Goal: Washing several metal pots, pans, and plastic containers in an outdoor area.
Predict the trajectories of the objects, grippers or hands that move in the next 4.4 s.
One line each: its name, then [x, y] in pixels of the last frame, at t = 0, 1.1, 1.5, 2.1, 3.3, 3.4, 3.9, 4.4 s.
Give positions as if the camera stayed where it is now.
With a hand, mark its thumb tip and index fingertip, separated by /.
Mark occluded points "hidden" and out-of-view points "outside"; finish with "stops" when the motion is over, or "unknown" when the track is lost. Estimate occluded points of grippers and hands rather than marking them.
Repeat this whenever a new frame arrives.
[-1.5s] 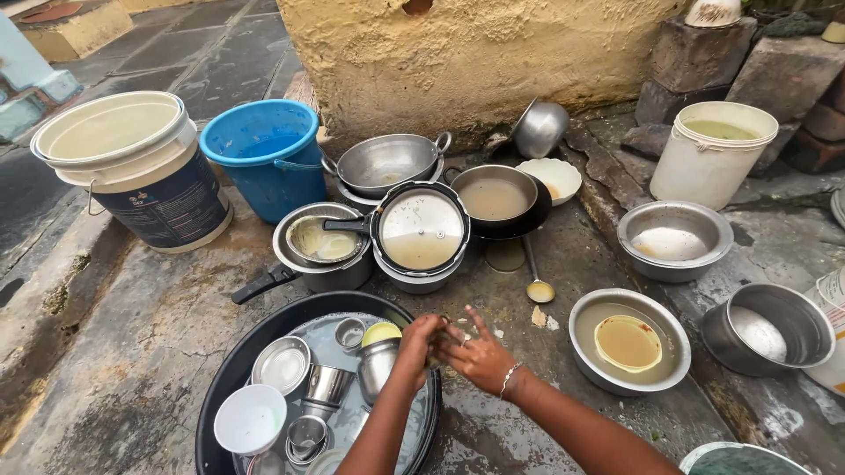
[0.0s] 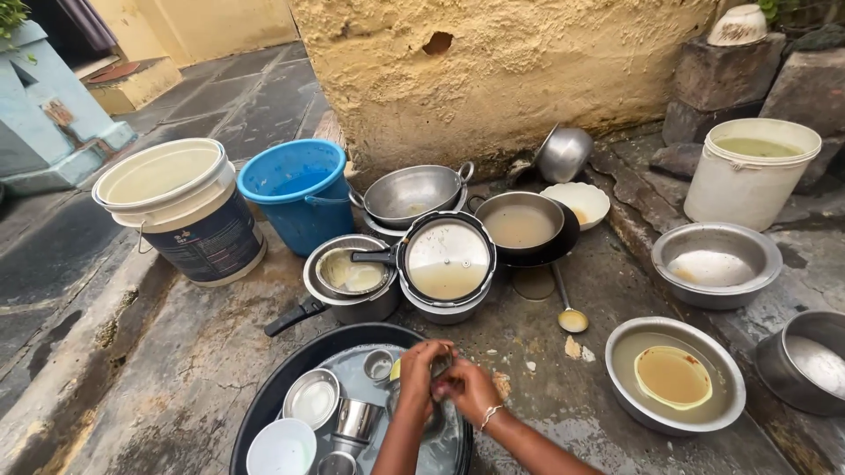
small steel cup: [440, 371] [422, 375] [411, 380] [418, 380] [399, 404] [413, 403] [423, 415] [403, 437]
small pink scrubber: hidden hidden [409, 405] hidden hidden hidden hidden [535, 363]
left hand: [440, 347]/[449, 345] [410, 354]/[430, 357] [396, 356]/[416, 363] [409, 363]/[425, 359] [406, 416]/[409, 401] [405, 421]/[411, 414] [423, 434]/[415, 420] [447, 425]/[443, 420]
right hand: [441, 384]/[435, 380] [425, 389]/[420, 386] [408, 432]/[404, 402] [429, 414]/[417, 398] [382, 389]/[370, 376] [399, 375]/[383, 365] [438, 404]/[428, 401] [529, 357]/[532, 364]

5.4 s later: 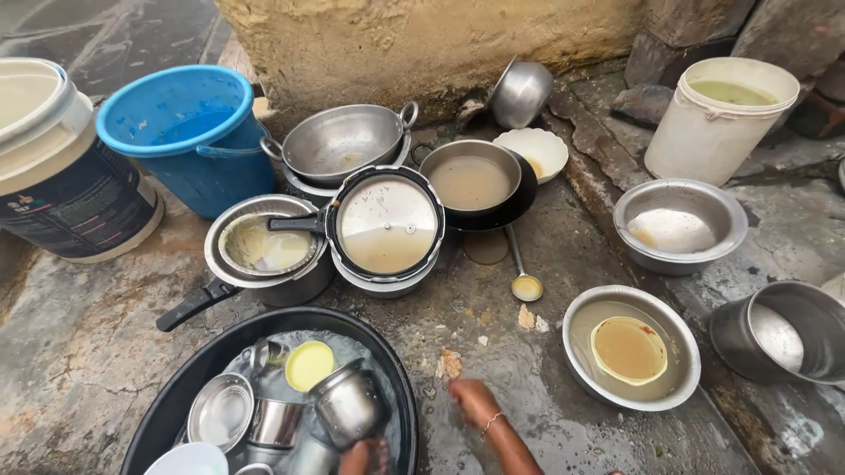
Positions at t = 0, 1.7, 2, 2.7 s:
steel ladle: [520, 268] [514, 310] [489, 354] [465, 374]
right hand: [451, 386]/[456, 398] [485, 353]/[486, 351] [466, 372]/[463, 372] [470, 351]/[467, 350]

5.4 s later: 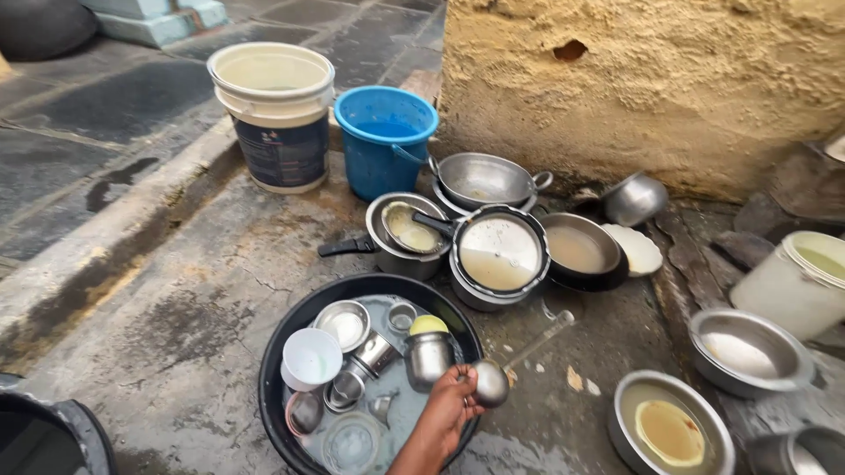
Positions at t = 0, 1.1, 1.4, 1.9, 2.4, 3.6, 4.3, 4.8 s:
steel ladle: [518, 362] [548, 380] [532, 379] [519, 377] [479, 365] [480, 378] [483, 371] [477, 367]
left hand: [477, 371]/[478, 375] [493, 384]/[499, 388] [478, 371]/[486, 377] [466, 364]/[474, 366] [448, 367]/[438, 349] [485, 386]/[485, 406] [479, 382]/[477, 396] [468, 371]/[466, 389]
right hand: [708, 449]/[714, 467] [528, 357]/[532, 372] [571, 334]/[564, 334] [573, 335]/[569, 337] [520, 360]/[516, 363] [487, 361]/[486, 354] [490, 365]/[484, 359] [486, 387]/[484, 373]

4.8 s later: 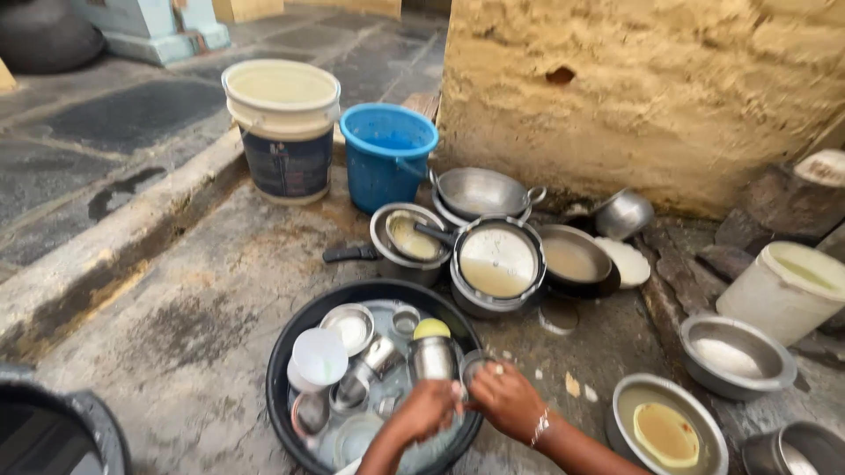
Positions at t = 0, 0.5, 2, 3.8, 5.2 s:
round translucent brown lid: [558, 315] [558, 315] [558, 315] [546, 355] [545, 378]
left hand: [459, 388]/[457, 407] [456, 400]/[440, 394] [483, 430]/[476, 397] [440, 427]/[440, 437] [507, 426]/[501, 429]
right hand: [476, 400]/[475, 386] [537, 383]/[547, 369] [504, 378]/[499, 382] [515, 416]/[516, 413] [525, 396]/[521, 395]

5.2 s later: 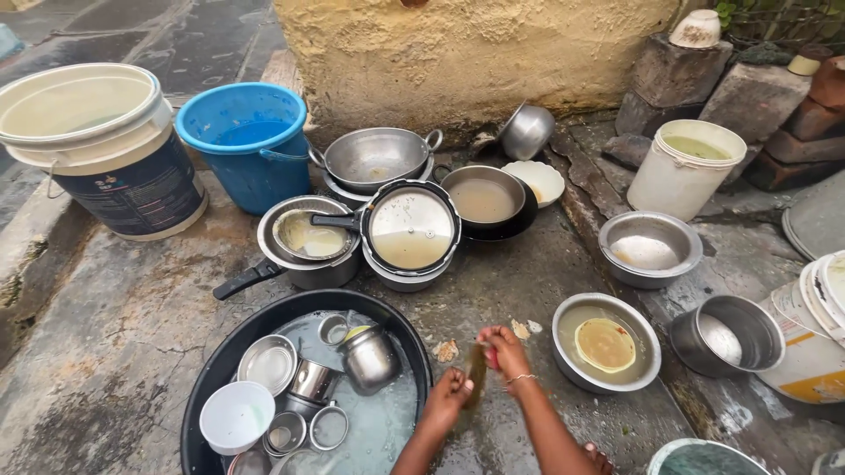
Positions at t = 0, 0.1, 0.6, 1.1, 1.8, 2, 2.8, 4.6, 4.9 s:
round translucent brown lid: [475, 372] [458, 369] [409, 349] [389, 364] [388, 394] [395, 386] [385, 391] [336, 410] [381, 420]
pale yellow plastic container: [605, 344] [605, 344] [605, 344] [605, 344] [605, 344] [605, 344] [605, 344] [548, 310] [494, 339]
small pink scrubber: [490, 354] [462, 341] hidden hidden hidden hidden hidden hidden hidden
left hand: [470, 383]/[466, 387] [448, 368]/[452, 366] [384, 357]/[389, 345] [381, 358]/[388, 344] [380, 355]/[397, 345] [376, 355]/[395, 351] [365, 360]/[385, 344] [410, 410]/[421, 415] [455, 353]/[463, 354]
right hand: [482, 345]/[478, 345] [468, 332]/[460, 328] [395, 375]/[387, 349] [410, 354]/[412, 322] [407, 383]/[400, 373] [387, 394]/[380, 389] [391, 393]/[390, 386] [564, 318]/[565, 313] [496, 373]/[494, 372]

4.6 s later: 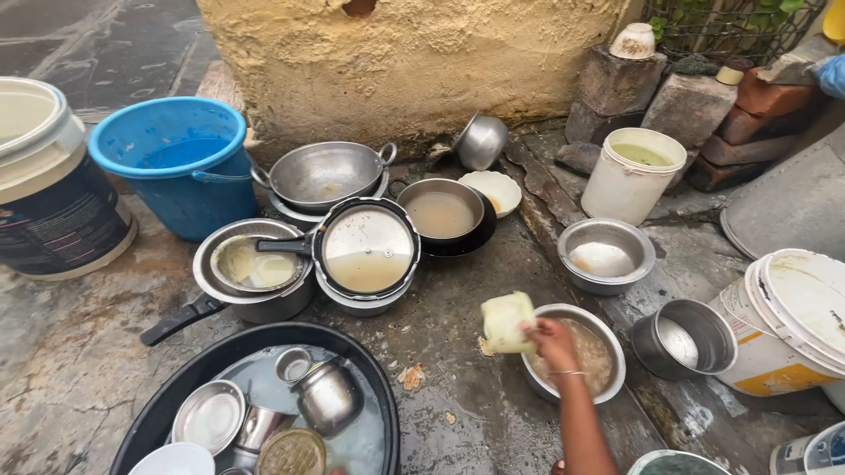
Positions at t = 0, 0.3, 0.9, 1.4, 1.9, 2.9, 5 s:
round translucent brown lid: [292, 457] [342, 467] [342, 467] [347, 455] [353, 461] [340, 455] [340, 455]
pale yellow plastic container: [508, 323] [457, 359] [448, 400] [440, 403] [436, 410] [482, 384] [445, 395]
left hand: [375, 442]/[387, 445] [418, 377]/[427, 377] [406, 391]/[419, 392] [372, 435]/[383, 435] outside [474, 398]/[448, 390] [455, 416]/[441, 374]
right hand: [525, 329]/[525, 323] [462, 394]/[460, 393] [452, 401]/[445, 393] [446, 383]/[447, 383] [446, 431]/[431, 427] [502, 421]/[491, 409] unknown

